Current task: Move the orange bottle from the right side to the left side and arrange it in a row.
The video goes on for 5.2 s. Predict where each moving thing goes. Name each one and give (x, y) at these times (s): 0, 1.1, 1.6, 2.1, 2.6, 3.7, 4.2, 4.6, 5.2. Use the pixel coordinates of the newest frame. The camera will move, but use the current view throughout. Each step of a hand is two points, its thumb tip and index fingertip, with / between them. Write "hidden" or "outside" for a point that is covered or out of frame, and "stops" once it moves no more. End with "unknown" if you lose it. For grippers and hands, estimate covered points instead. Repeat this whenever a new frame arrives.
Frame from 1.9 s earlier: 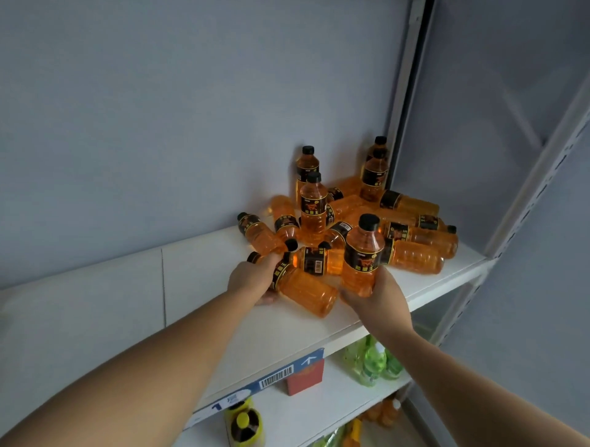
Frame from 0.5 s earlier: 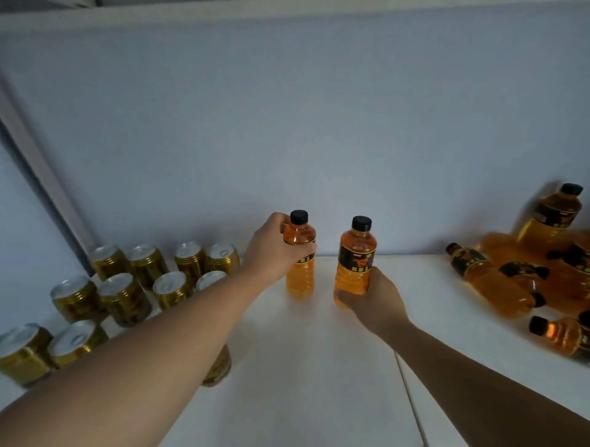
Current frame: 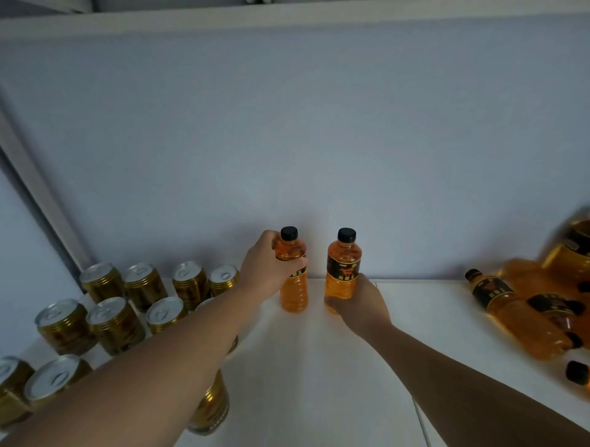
orange drink bottle: (342, 270) (338, 264) (341, 258) stops
orange drink bottle: (516, 315) (516, 315) (516, 315) (516, 315) (516, 315) (509, 318) (466, 324) (365, 325) (288, 298)
orange drink bottle: (581, 375) (581, 375) (581, 375) (581, 375) (581, 375) outside (561, 346) (443, 328) (344, 299)
left hand: (305, 257)/(286, 238) (301, 260)/(279, 232) (301, 290)/(280, 265) (468, 409)/(433, 380) (557, 381)/(530, 386) (541, 322)/(498, 316) (501, 344)/(462, 329) (394, 354)/(359, 317) (303, 317)/(280, 290)
right hand: (330, 299)/(338, 293) (321, 294)/(335, 283) (343, 325)/(372, 297) outside/(544, 408) outside outside (561, 370)/(587, 332) (442, 325)/(465, 308) (325, 298)/(350, 276)

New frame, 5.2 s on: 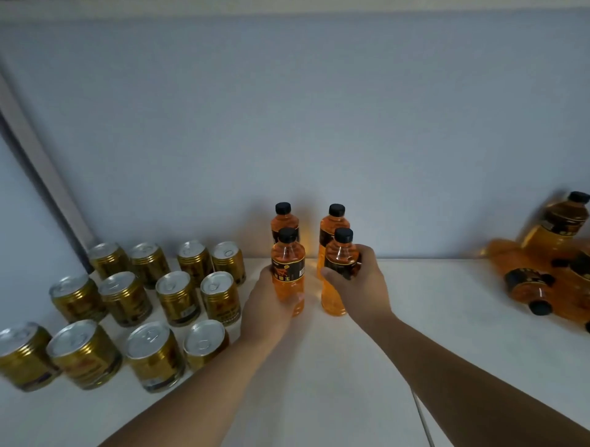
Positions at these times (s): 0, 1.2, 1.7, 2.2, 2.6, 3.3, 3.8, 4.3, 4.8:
orange drink bottle: (288, 271) (286, 267) (289, 259) stops
orange drink bottle: (521, 275) (521, 275) (521, 275) (521, 275) (521, 275) (520, 275) (512, 257) (446, 294) (312, 316)
orange drink bottle: (576, 277) (576, 277) (576, 277) (576, 277) (576, 277) (581, 273) (584, 263) (515, 300) (374, 305)
left hand: (302, 288)/(280, 265) (302, 297)/(289, 286) (382, 360)/(363, 346) (519, 367)/(504, 339) (515, 290)/(541, 267) (508, 287)/(535, 278) (527, 268)/(516, 247) (477, 298)/(446, 275) (336, 313)/(317, 291)
right hand: (323, 269)/(345, 249) (325, 282)/(359, 254) (484, 375)/(502, 337) outside outside (559, 287)/(580, 276) (556, 285)/(576, 272) (493, 335)/(502, 313) (356, 341)/(371, 315)

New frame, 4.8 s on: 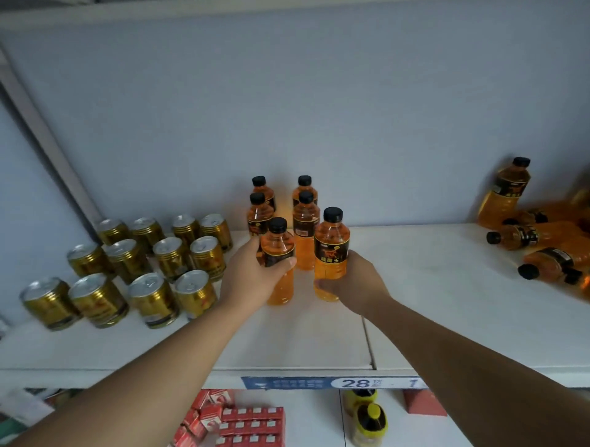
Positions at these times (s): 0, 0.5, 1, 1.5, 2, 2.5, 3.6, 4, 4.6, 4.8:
orange drink bottle: (277, 261) (262, 261) (261, 257) (260, 244) stops
orange drink bottle: (331, 253) (313, 258) (310, 256) (310, 246) stops
orange drink bottle: (553, 263) (553, 263) (553, 263) (553, 263) (553, 263) (553, 263) (549, 251) (497, 266) (330, 303) (278, 308)
orange drink bottle: (581, 280) (581, 280) (581, 280) (581, 280) (581, 280) (581, 280) outside (560, 278) (391, 286) (348, 289)
left hand: (294, 257)/(281, 242) (276, 259)/(260, 239) (277, 255)/(258, 234) (280, 304)/(263, 301) (473, 357)/(447, 344) (576, 330)/(543, 315) (568, 245)/(546, 253) (512, 236)/(497, 247) (341, 267)/(337, 267) (288, 274)/(283, 266)
right hand: (315, 282)/(330, 263) (299, 283)/(315, 266) (298, 283)/(314, 265) (320, 296)/(345, 272) (531, 365)/(547, 342) outside outside outside (396, 321)/(410, 298) (331, 318)/(351, 296)

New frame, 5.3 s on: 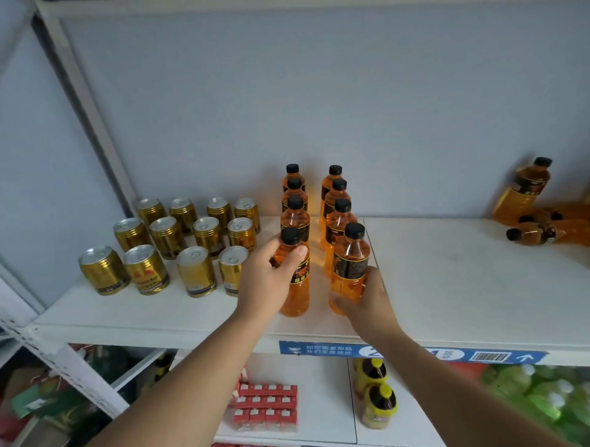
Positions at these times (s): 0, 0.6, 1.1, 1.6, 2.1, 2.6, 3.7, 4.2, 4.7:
orange drink bottle: (548, 233) (548, 233) (548, 233) (548, 233) (548, 233) (548, 233) (561, 226) (556, 212) (520, 227)
orange drink bottle: outside outside outside outside outside outside outside outside (585, 238)
left hand: (302, 245)/(296, 239) (300, 244)/(292, 232) (306, 246)/(293, 231) (298, 307)/(286, 300) (424, 344)/(414, 335) outside (557, 242)/(535, 223) (562, 211)/(546, 202) (530, 220)/(517, 205)
right hand: (330, 292)/(351, 268) (330, 293)/(351, 268) (331, 293)/(350, 269) (332, 298)/(360, 278) (460, 343)/(476, 311) outside outside outside (575, 222)/(584, 209)

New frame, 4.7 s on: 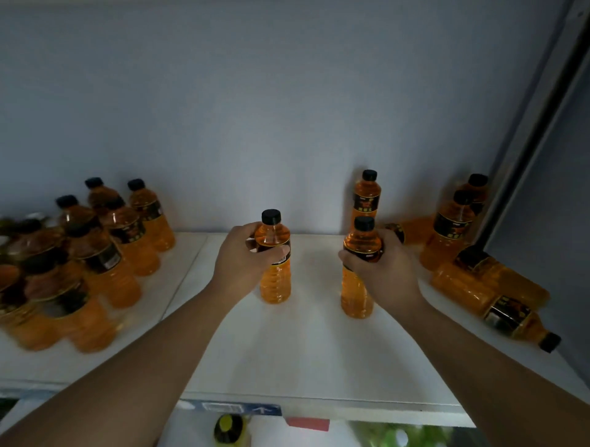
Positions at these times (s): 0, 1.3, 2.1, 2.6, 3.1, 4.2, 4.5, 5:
orange drink bottle: (273, 256) (190, 219) (185, 211) stops
orange drink bottle: (360, 267) (227, 217) stops
orange drink bottle: (365, 196) (365, 196) (365, 196) (365, 196) (365, 196) (365, 202) (364, 204) (354, 211)
left hand: (292, 247)/(279, 229) (205, 240)/(191, 227) (200, 250)/(186, 238) (214, 286)/(208, 276) (332, 328)/(327, 315) (375, 233)/(359, 222) (371, 231)/(358, 222) (363, 235)/(349, 228)
right hand: (341, 250)/(360, 234) (213, 220)/(230, 196) (217, 242)/(249, 214) (267, 281)/(291, 259) (404, 339)/(426, 322) (523, 295)/(492, 315) (513, 296)/(491, 317) (518, 287)/(502, 309)

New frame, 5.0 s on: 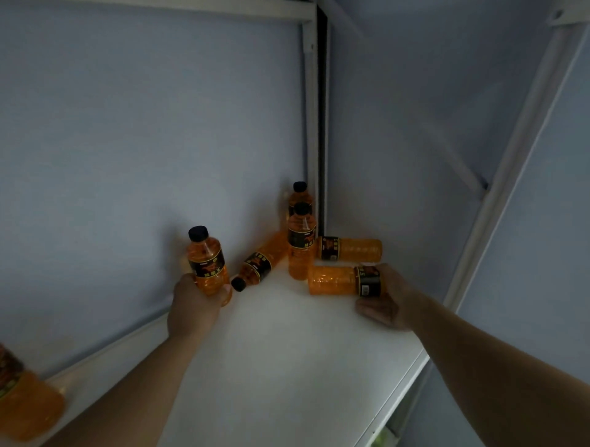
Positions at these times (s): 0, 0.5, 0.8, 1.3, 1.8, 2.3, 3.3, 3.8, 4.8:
orange drink bottle: (208, 265) (209, 287) (190, 343) outside outside outside outside hidden hidden
orange drink bottle: (352, 281) (344, 280) (308, 302) (157, 399) outside outside outside outside hidden
left hand: (230, 283)/(209, 282) (231, 307)/(207, 303) (219, 357)/(188, 350) outside outside outside outside (311, 327)/(301, 323) (321, 259)/(307, 242)
right hand: (368, 262)/(365, 283) (356, 271)/(359, 265) (302, 287)/(306, 279) (125, 395)/(148, 383) outside outside (244, 396)/(256, 363) (374, 306)/(375, 287) (336, 250)/(340, 235)

